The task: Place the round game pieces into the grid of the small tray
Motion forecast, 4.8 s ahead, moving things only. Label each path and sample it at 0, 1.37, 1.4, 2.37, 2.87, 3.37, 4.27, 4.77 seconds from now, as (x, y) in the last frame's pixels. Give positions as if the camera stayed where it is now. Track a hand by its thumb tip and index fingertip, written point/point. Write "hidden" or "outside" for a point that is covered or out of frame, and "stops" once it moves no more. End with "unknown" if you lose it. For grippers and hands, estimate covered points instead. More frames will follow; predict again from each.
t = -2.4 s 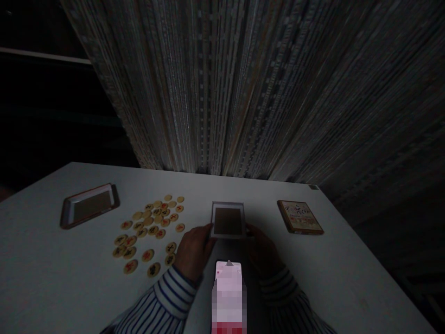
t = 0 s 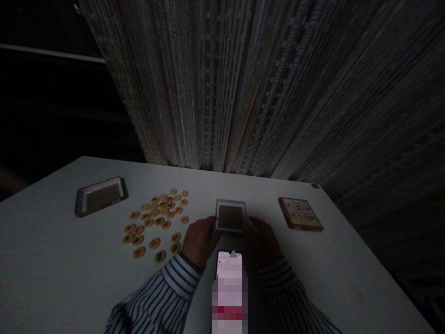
round wooden game piece with red character: hidden (200, 235) (200, 235) (200, 235) (200, 235) (201, 236) (204, 220) (211, 215)
left hand: (218, 231)/(217, 218) (196, 248)/(194, 234) (196, 247)/(193, 233) (195, 225)/(196, 216) (202, 235)/(202, 226) (200, 239)/(203, 231) (203, 224)/(203, 216) (208, 221)/(213, 212)
right hand: (246, 229)/(247, 218) (244, 227)/(243, 222) (243, 227)/(242, 222) (230, 204)/(225, 197) (223, 224)/(219, 223) (222, 221)/(222, 221) (212, 219)/(205, 219) (217, 218)/(210, 214)

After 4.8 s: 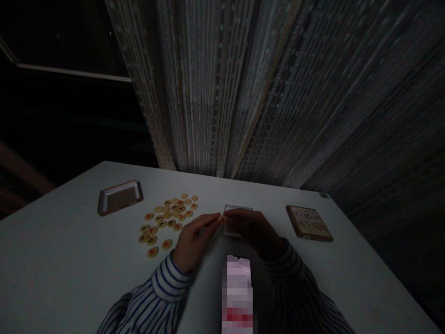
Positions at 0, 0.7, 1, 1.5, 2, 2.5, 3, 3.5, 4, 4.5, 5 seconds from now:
round wooden game piece with red character: (222, 218) (243, 221) (259, 222) (257, 225) (253, 225) (251, 228) (249, 232) stops
left hand: (219, 223)/(223, 216) (229, 224)/(229, 219) (225, 229)/(225, 227) (221, 229)/(224, 225) (222, 231)/(225, 227) (222, 231)/(225, 227) (222, 230)/(225, 224) stops
right hand: (228, 221)/(221, 217) (243, 224)/(240, 221) (258, 224)/(254, 219) (257, 230)/(254, 225) (254, 231)/(249, 226) (250, 233)/(248, 231) (251, 235)/(248, 238) (250, 236)/(248, 239) stops

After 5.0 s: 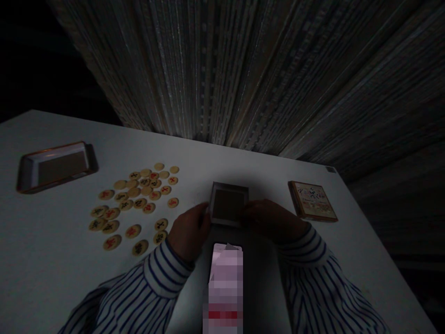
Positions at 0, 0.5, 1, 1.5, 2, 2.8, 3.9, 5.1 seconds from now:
left hand: (207, 213)/(210, 204) (207, 214)/(210, 204) (209, 214)/(210, 205) (208, 214)/(210, 204) (209, 214)/(210, 204) (208, 214)/(210, 204) (209, 215)/(211, 205) (196, 205)/(197, 205)
right hand: (247, 220)/(240, 226) (246, 220)/(241, 225) (251, 216)/(242, 221) (247, 221)/(241, 223) (247, 221)/(243, 223) (248, 218)/(243, 217) (247, 219)/(242, 222) (256, 205)/(249, 206)

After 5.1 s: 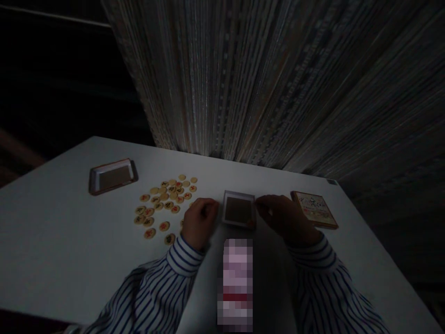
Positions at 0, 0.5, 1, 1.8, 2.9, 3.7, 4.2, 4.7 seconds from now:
left hand: (215, 205)/(215, 205) (171, 210)/(174, 206) (134, 230)/(138, 226) (118, 236)/(124, 231) (149, 238)/(146, 229) (147, 236)/(145, 230) (145, 240)/(142, 231) (143, 241)/(143, 228)
right hand: (261, 207)/(256, 208) (249, 210)/(242, 207) (235, 218)/(229, 217) (212, 215)/(207, 212) (193, 218)/(186, 211) (193, 219)/(187, 212) (193, 220)/(188, 213) (202, 218)/(196, 212)

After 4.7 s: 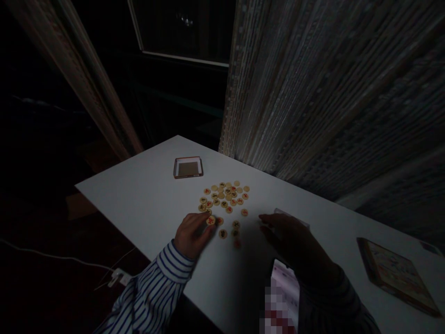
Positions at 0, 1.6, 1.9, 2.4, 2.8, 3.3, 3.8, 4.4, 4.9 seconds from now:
round wooden game piece with red character: (211, 221) (287, 219) (296, 220) (303, 221) (305, 223) (304, 220) (306, 222) (302, 223) (310, 229)
left hand: (210, 226)/(212, 216) (286, 224)/(290, 212) (295, 224)/(298, 213) (302, 225)/(305, 215) (303, 225)/(308, 216) (300, 219)/(301, 213) (302, 220)/(296, 217) (292, 215)/(289, 216) (281, 220)/(281, 219)
right hand: (265, 227)/(258, 220) (312, 230)/(301, 223) (316, 231)/(306, 222) (314, 232)/(304, 222) (314, 229)/(304, 225) (309, 226)/(303, 219) (307, 225)/(299, 223) (304, 226)/(299, 224) (312, 238)/(307, 232)

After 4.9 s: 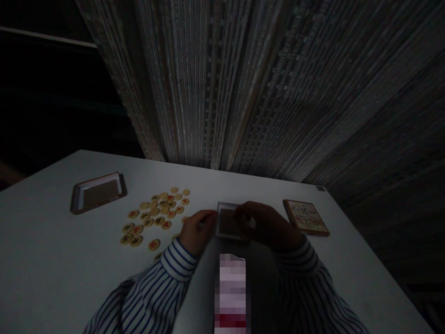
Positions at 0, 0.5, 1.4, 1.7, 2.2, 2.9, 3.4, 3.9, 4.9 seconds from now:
round wooden game piece with red character: (236, 216) (241, 218) (240, 222) (238, 225) hidden hidden hidden hidden hidden
left hand: (215, 217)/(217, 215) (214, 220)/(218, 216) (215, 221)/(218, 219) (215, 222)/(217, 219) (214, 225)/(217, 219) stops
right hand: (239, 224)/(235, 220) (243, 226)/(238, 221) (241, 228)/(238, 226) (238, 230)/(236, 230) (237, 233)/(236, 236) (237, 232)/(235, 234) stops

